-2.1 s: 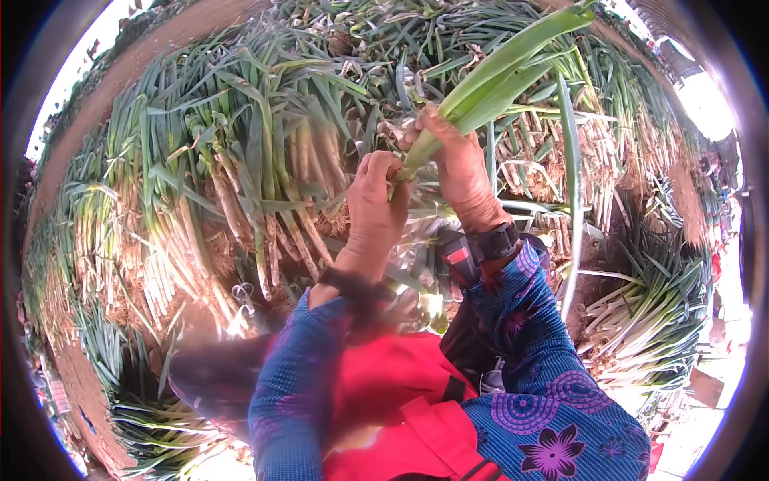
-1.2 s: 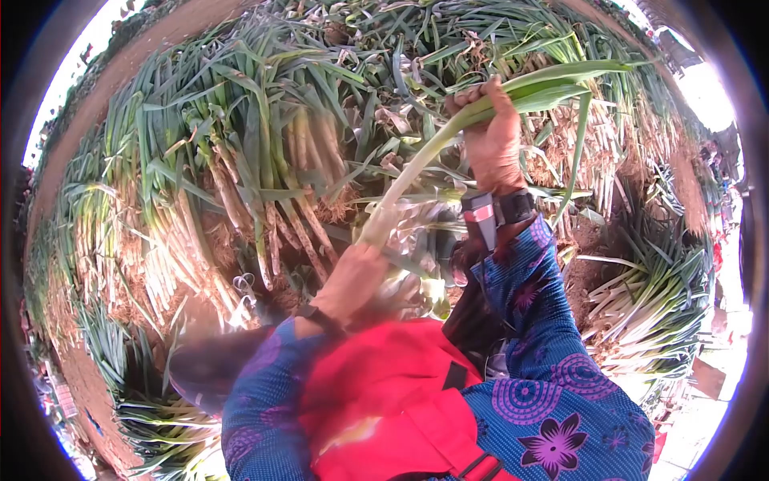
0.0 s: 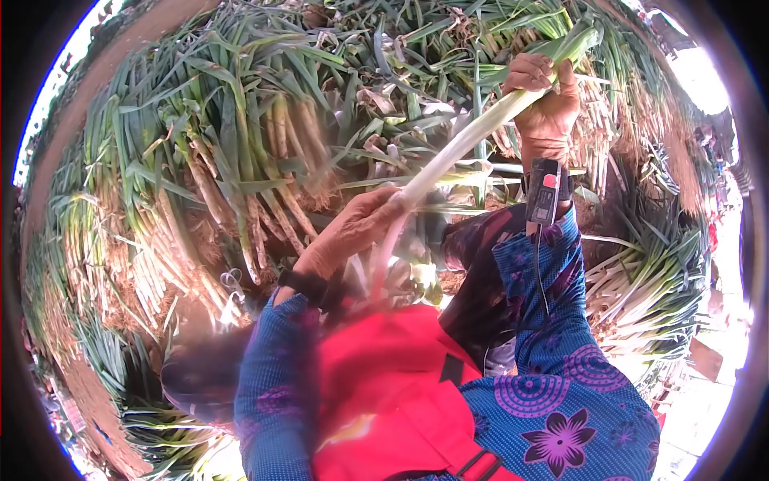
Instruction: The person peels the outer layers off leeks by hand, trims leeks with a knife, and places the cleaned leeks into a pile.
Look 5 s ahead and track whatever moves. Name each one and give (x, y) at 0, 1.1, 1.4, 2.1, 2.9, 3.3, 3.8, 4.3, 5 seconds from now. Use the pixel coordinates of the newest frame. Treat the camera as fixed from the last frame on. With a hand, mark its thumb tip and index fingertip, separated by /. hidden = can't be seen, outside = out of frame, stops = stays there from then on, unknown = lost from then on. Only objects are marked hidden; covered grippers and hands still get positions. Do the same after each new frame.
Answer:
long leek with white stalk and green leaves: (471, 136) (463, 137) (466, 131) (451, 131) (445, 135) (452, 136) (439, 134) (432, 155) (439, 129)
left hand: (405, 201)/(415, 210) (262, 220)/(268, 224) (188, 289)/(190, 294) (386, 189)/(385, 174) (321, 240)/(302, 201) (406, 198)/(401, 179) (412, 207)/(416, 195) (329, 300)/(344, 272) (283, 333)/(284, 324)
right hand: (571, 64)/(557, 67) (586, 86)/(572, 85) (606, 117)/(595, 116) (552, 67)/(538, 74) (570, 85)/(558, 92) (536, 68)/(527, 78) (477, 56)/(460, 63) (503, 50)/(493, 60) (535, 86)/(524, 90)

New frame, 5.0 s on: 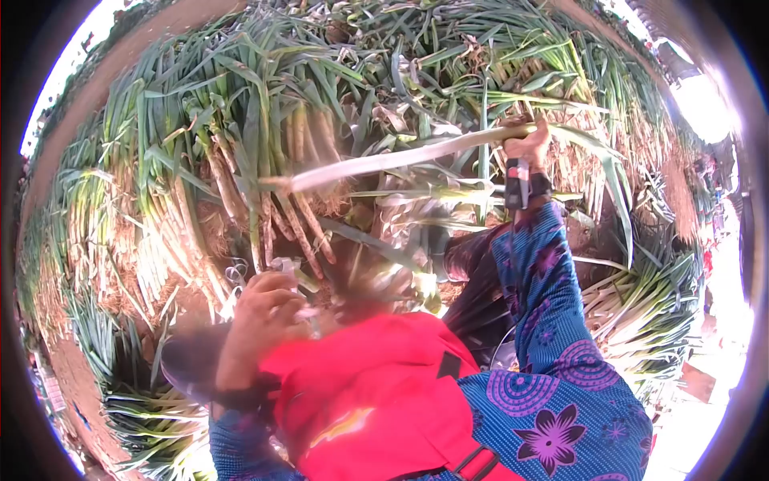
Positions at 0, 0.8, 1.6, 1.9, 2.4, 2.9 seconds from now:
long leek with white stalk and green leaves: (451, 146) (181, 271) (194, 472) hidden hidden hidden
left hand: (300, 310)/(301, 303) (208, 416)/(202, 404) (206, 448)/(209, 449) (109, 367)/(106, 355) (162, 205)/(159, 200) (148, 212)/(152, 206)
right hand: (537, 111)/(527, 115) (158, 109)/(156, 126) (112, 309)/(113, 308) (314, 253)/(308, 251) (308, 247)/(311, 252) (256, 251)/(253, 235)

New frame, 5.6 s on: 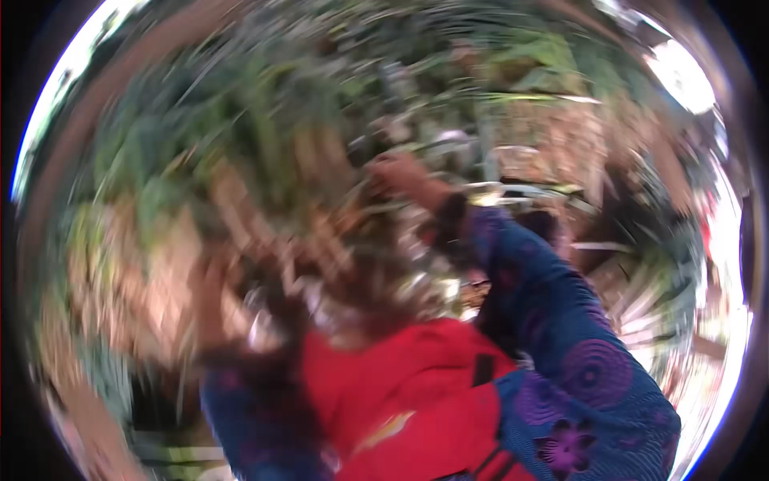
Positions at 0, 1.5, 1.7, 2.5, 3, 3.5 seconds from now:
thick leek with broad green leaves: hidden (211, 181) (204, 186) (332, 246) (404, 186) (451, 128)
left hand: (220, 254)/(222, 244) (168, 248)/(172, 242) (171, 246)/(175, 241) (319, 251)/(335, 246) (383, 183)/(395, 176) (447, 129)/(460, 127)
right hand: (371, 164)/(366, 170) (218, 208)/(218, 223) (230, 219)/(230, 235) (459, 320)/(456, 332) (513, 299)/(488, 315) (509, 276)/(472, 288)

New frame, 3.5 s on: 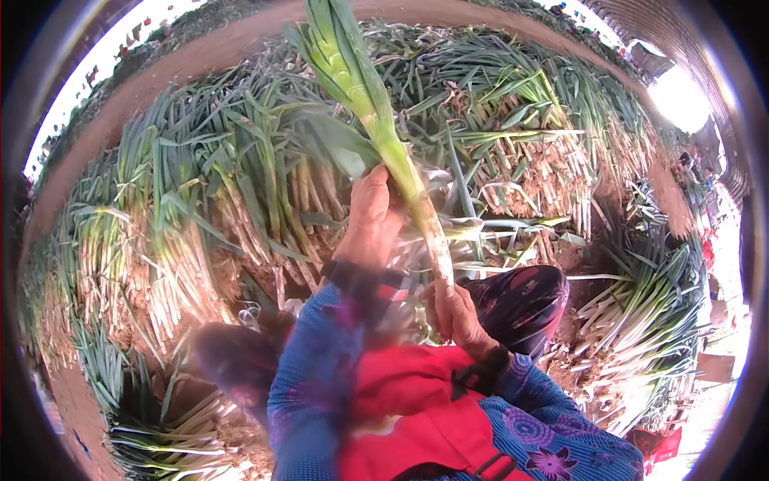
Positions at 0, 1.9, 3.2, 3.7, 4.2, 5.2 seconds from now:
thick leek with broad green leaves: (394, 156) (223, 225) (370, 194) (375, 182) (360, 164) (358, 203)
left hand: (392, 158)/(404, 155) (187, 208)/(203, 205) (382, 210)/(368, 199) (382, 183)/(376, 166) (382, 167)/(361, 163) (370, 183)/(362, 153)
right hand: (450, 282)/(422, 296) (478, 211)/(480, 213) (387, 215)/(376, 205) (399, 199)/(376, 208) (395, 190)/(385, 187) (376, 212)/(369, 217)

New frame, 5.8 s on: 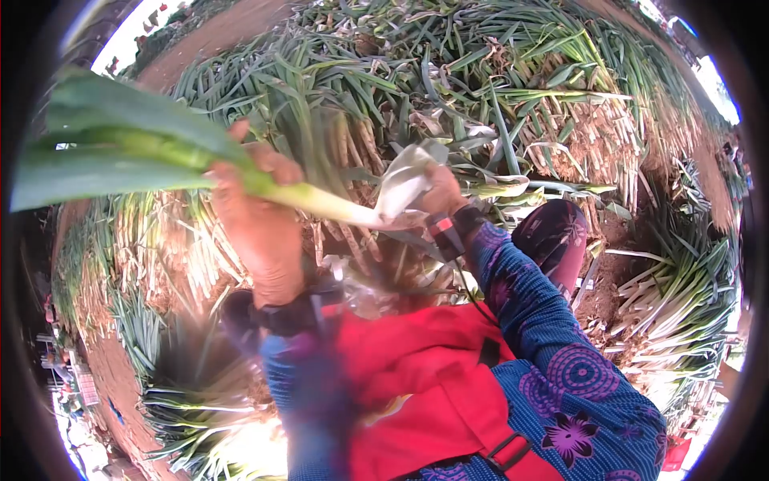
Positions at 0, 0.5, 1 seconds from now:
thick leek with broad green leaves: (264, 186) (192, 238) (255, 165)
pale strip of leek skin: (406, 178) (502, 148) hidden
left hand: (211, 169)/(246, 121) (138, 221)/(164, 190) (213, 146)/(230, 137)
right hand: (418, 161)/(408, 161) (507, 123)/(513, 132) (373, 222)/(365, 219)

